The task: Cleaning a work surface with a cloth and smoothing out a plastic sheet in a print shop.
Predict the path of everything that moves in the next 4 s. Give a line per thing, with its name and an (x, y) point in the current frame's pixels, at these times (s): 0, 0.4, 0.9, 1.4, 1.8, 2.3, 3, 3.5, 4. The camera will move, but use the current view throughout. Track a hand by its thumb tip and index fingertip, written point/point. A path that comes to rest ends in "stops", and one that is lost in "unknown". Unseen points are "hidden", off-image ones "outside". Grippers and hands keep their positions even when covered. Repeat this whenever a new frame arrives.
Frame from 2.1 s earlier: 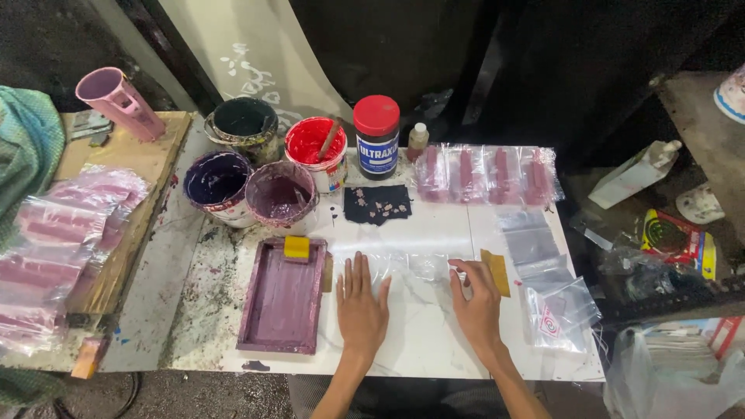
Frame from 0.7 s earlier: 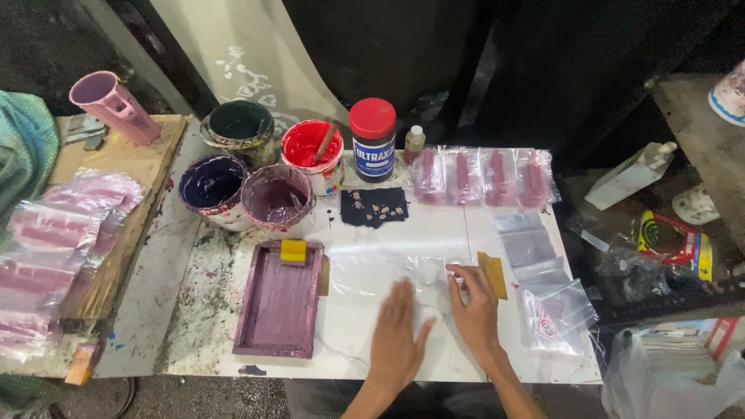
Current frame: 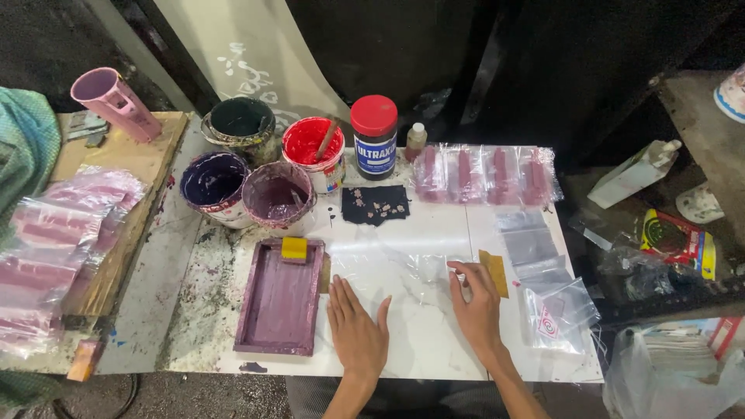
left hand: (390, 302)/(341, 280) (400, 309)/(351, 284) (411, 311)/(370, 278) (333, 315)/(334, 269) (321, 280)/(330, 252) (325, 270)/(330, 252) (335, 283)/(346, 262) (339, 285)/(347, 261) (332, 285)/(343, 261)
right hand: (452, 277)/(448, 266) (449, 277)/(446, 265) (446, 277)/(442, 265) (382, 308)/(384, 270) (356, 315)/(349, 282) (341, 324)/(330, 292) (352, 330)/(339, 302) (366, 309)/(357, 276) (348, 337)/(339, 313)

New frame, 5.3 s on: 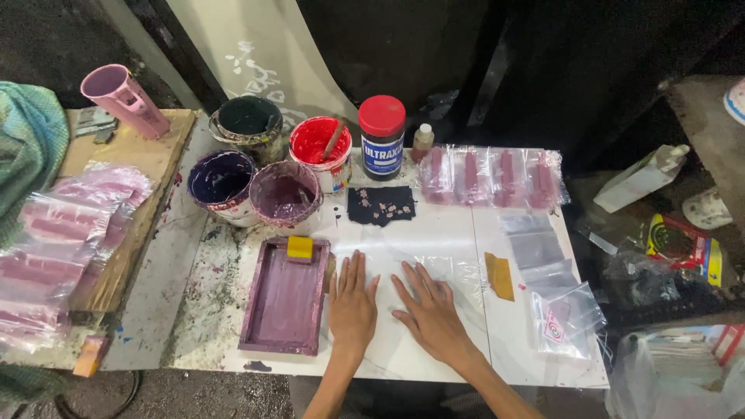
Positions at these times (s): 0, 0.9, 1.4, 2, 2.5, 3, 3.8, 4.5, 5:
left hand: (379, 282)/(362, 254) (395, 287)/(386, 257) (416, 297)/(412, 266) (419, 297)/(414, 266) (426, 295)/(421, 265) (460, 299)/(451, 268) (412, 285)/(415, 249) (396, 291)/(398, 266) (391, 288)/(397, 269)
right hand: (395, 312)/(392, 277) (426, 277)/(426, 251) (473, 279)/(481, 262) (479, 274)/(484, 256) (486, 274)/(492, 252) (485, 270)/(487, 251) (442, 290)/(434, 261) (425, 294)/(421, 261) (416, 292)/(416, 259)

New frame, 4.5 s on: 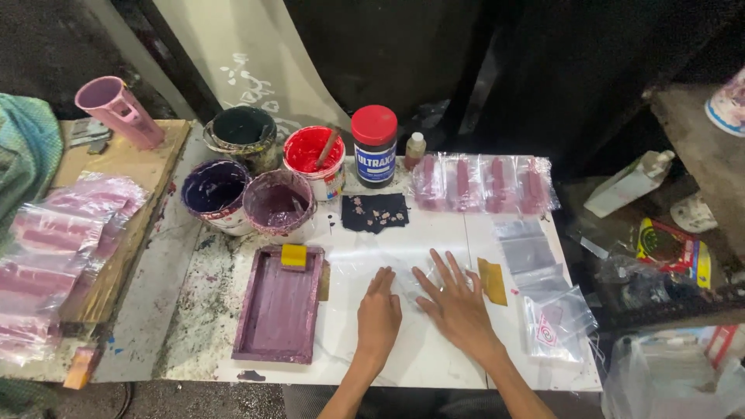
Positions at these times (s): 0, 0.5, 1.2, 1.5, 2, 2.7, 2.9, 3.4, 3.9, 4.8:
right hand: (418, 300)/(413, 267) (409, 298)/(409, 265) (424, 296)/(428, 268) (428, 288)/(438, 258) (409, 298)/(405, 272) (423, 290)/(435, 260) (410, 307)/(404, 275) (409, 294)/(406, 268) (414, 298)/(405, 275) (411, 328)/(395, 298)

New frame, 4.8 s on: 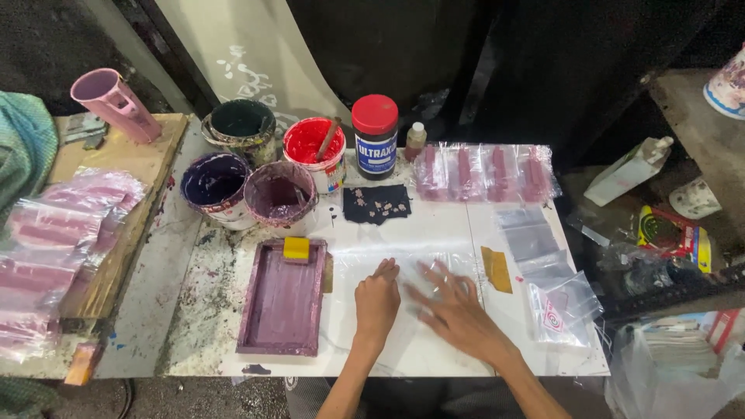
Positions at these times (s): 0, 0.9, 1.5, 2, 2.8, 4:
left hand: (384, 283)/(397, 274) (374, 273)/(393, 263) (369, 267)/(389, 259) (367, 267)/(390, 262) (367, 266)/(389, 260) (371, 272)/(390, 260)
right hand: (417, 314)/(400, 286) (399, 305)/(387, 273) (380, 330)/(367, 307) (386, 310)/(377, 276) (396, 319)/(381, 294) (405, 301)/(401, 269)

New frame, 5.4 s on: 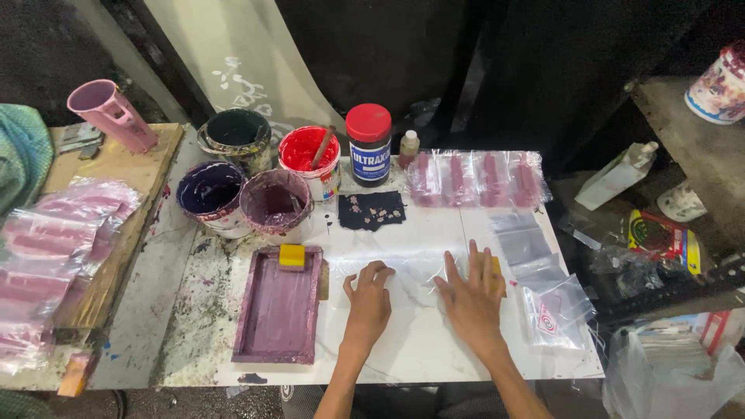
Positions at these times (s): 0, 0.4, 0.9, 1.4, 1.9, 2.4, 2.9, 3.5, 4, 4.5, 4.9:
right hand: (438, 280)/(447, 252) (427, 294)/(429, 259) (436, 297)/(455, 266) (414, 319)/(418, 286) (440, 292)/(452, 267) (455, 275)/(469, 253) (439, 291)/(443, 262) (461, 276)/(475, 255) (426, 334)/(412, 297) (439, 325)/(446, 290) (434, 327)/(442, 292)

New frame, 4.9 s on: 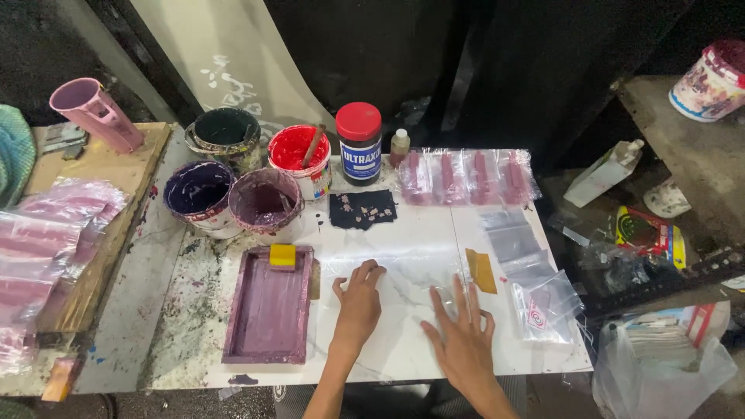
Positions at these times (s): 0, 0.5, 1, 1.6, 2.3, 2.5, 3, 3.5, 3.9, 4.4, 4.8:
left hand: (360, 297)/(385, 273) (361, 299)/(384, 272) (470, 322)/(455, 283) (464, 319)/(451, 284) (485, 333)/(484, 304) (457, 304)/(427, 274) (464, 332)/(439, 297) (476, 316)/(452, 278) (482, 303)/(458, 269) (474, 338)/(467, 302) (397, 310)/(374, 280)
right hand: (423, 324)/(431, 289) (445, 308)/(462, 277) (500, 282)/(507, 254) (499, 280)/(500, 254) (503, 279)/(501, 254) (501, 281)/(501, 255) (499, 284)/(498, 258) (493, 282)/(492, 256) (495, 282)/(493, 256) (484, 283)/(484, 256) (457, 284)/(452, 257)

